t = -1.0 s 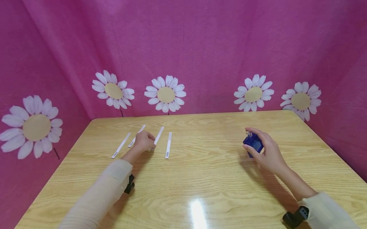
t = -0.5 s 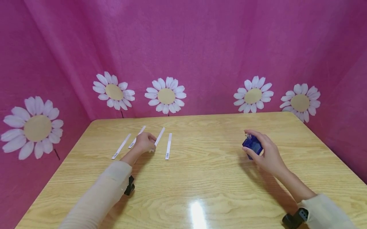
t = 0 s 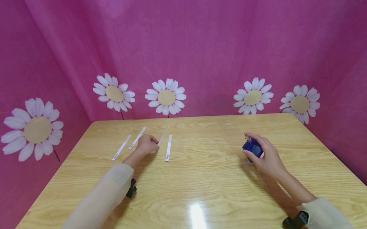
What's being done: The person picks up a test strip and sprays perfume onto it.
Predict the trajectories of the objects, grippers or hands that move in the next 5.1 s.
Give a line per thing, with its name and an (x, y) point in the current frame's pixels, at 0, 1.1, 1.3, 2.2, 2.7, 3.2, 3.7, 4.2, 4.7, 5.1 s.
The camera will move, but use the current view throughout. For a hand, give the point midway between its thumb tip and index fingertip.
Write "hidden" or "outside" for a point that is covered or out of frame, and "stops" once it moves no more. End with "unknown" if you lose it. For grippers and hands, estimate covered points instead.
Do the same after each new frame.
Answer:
blue perfume bottle: (252, 149) (246, 147) (242, 145) (213, 143) (204, 144) (204, 145) (213, 144) (234, 145) (248, 146) (254, 147)
white paper test strip: (161, 141) (167, 147) (168, 147) (176, 148) (176, 149) (177, 149) (174, 148) (161, 147) (156, 147) (155, 147)
left hand: (162, 145) (167, 151) (168, 151) (173, 153) (174, 154) (174, 154) (172, 153) (161, 152) (158, 150) (156, 148)
right hand: (244, 142) (238, 140) (234, 138) (205, 138) (197, 139) (196, 141) (205, 139) (226, 138) (239, 138) (245, 139)

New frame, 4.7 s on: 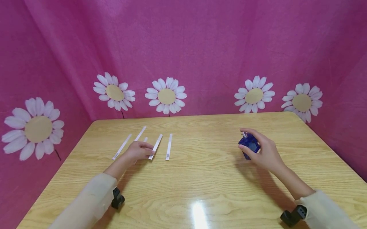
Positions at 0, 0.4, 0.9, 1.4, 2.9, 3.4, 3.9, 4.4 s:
blue perfume bottle: (249, 145) (255, 146) (259, 148) (260, 149) (256, 152) (251, 152) (242, 149) (229, 146)
white paper test strip: (169, 147) (169, 147) (169, 147) (171, 145) (180, 155) (179, 150) stops
left hand: (158, 149) (157, 147) (164, 148) (174, 152) (181, 155) (180, 152) stops
right hand: (240, 137) (246, 138) (249, 139) (250, 140) (246, 142) (242, 144) (233, 141) (221, 139)

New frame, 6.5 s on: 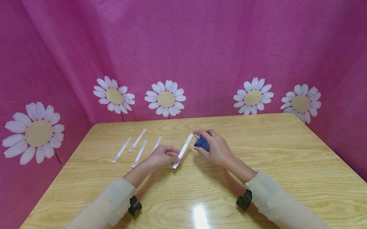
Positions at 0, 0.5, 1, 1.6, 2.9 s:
blue perfume bottle: (202, 143) (203, 146) (211, 146) (232, 144) (234, 140)
white paper test strip: (183, 151) (183, 151) (179, 150) (173, 147) (168, 142)
left hand: (183, 155) (184, 155) (179, 155) (174, 151) (170, 145)
right hand: (195, 140) (196, 142) (204, 141) (225, 137) (231, 131)

